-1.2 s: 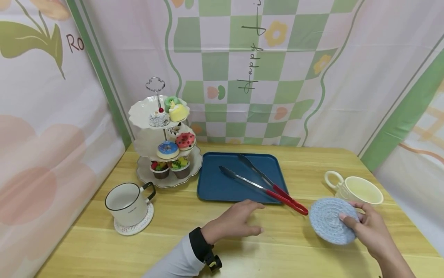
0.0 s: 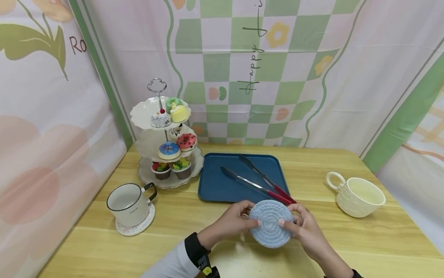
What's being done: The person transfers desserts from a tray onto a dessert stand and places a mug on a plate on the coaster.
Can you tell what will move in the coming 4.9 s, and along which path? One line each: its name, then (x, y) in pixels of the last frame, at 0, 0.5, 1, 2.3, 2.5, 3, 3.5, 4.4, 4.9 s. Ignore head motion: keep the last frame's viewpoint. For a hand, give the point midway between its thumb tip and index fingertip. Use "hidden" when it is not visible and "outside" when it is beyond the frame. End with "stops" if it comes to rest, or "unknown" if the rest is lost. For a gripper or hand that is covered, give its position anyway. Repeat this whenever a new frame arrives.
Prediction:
round blue woven coaster: (271, 224) (267, 225) (260, 223) (206, 208) (198, 207) (182, 207) (178, 204) (179, 211) (179, 211)
left hand: (268, 218) (266, 220) (260, 216) (205, 202) (197, 201) (180, 202) (175, 199) (175, 210) (176, 212)
right hand: (290, 218) (286, 219) (281, 215) (245, 228) (243, 230) (235, 231) (237, 231) (239, 233) (241, 232)

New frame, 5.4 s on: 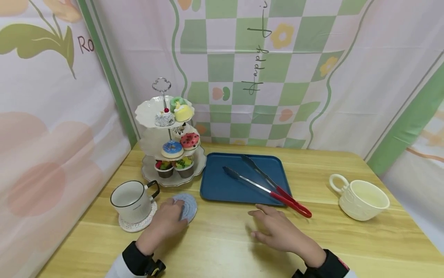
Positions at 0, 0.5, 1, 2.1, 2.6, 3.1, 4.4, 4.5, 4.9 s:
left hand: (193, 213) (219, 221) (234, 222) (263, 226) (270, 231) (276, 235) (282, 238) (282, 238) (279, 236)
right hand: (258, 226) (270, 224) (286, 219) (336, 215) unknown

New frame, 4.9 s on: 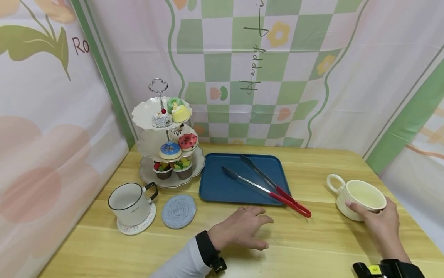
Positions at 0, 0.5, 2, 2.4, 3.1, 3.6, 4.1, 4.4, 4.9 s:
cream mug with ring handle: (361, 200) (355, 196) (307, 196) (293, 202) (276, 213) (267, 218) (260, 222) stops
left hand: (279, 236) (273, 230) (252, 221) (249, 218) (248, 211) (245, 213) (240, 217) stops
right hand: (367, 199) (363, 198) (320, 196) (305, 202) (287, 212) (276, 217) (271, 221) stops

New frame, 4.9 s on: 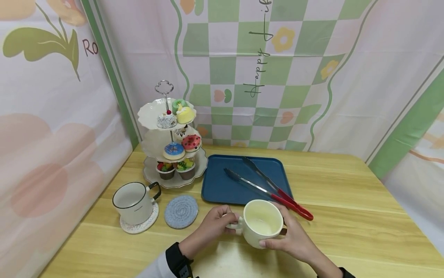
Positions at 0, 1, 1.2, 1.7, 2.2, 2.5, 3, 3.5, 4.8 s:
cream mug with ring handle: (262, 223) (255, 221) (249, 220) (234, 213) (216, 207) (207, 204) (194, 201) (182, 199) (178, 202)
left hand: (242, 220) (235, 217) (229, 217) (215, 215) (199, 211) (190, 211) (179, 210) (169, 208) (165, 213)
right hand: (272, 223) (272, 224) (270, 227) (261, 233) (251, 237) (246, 236) (238, 232) stops

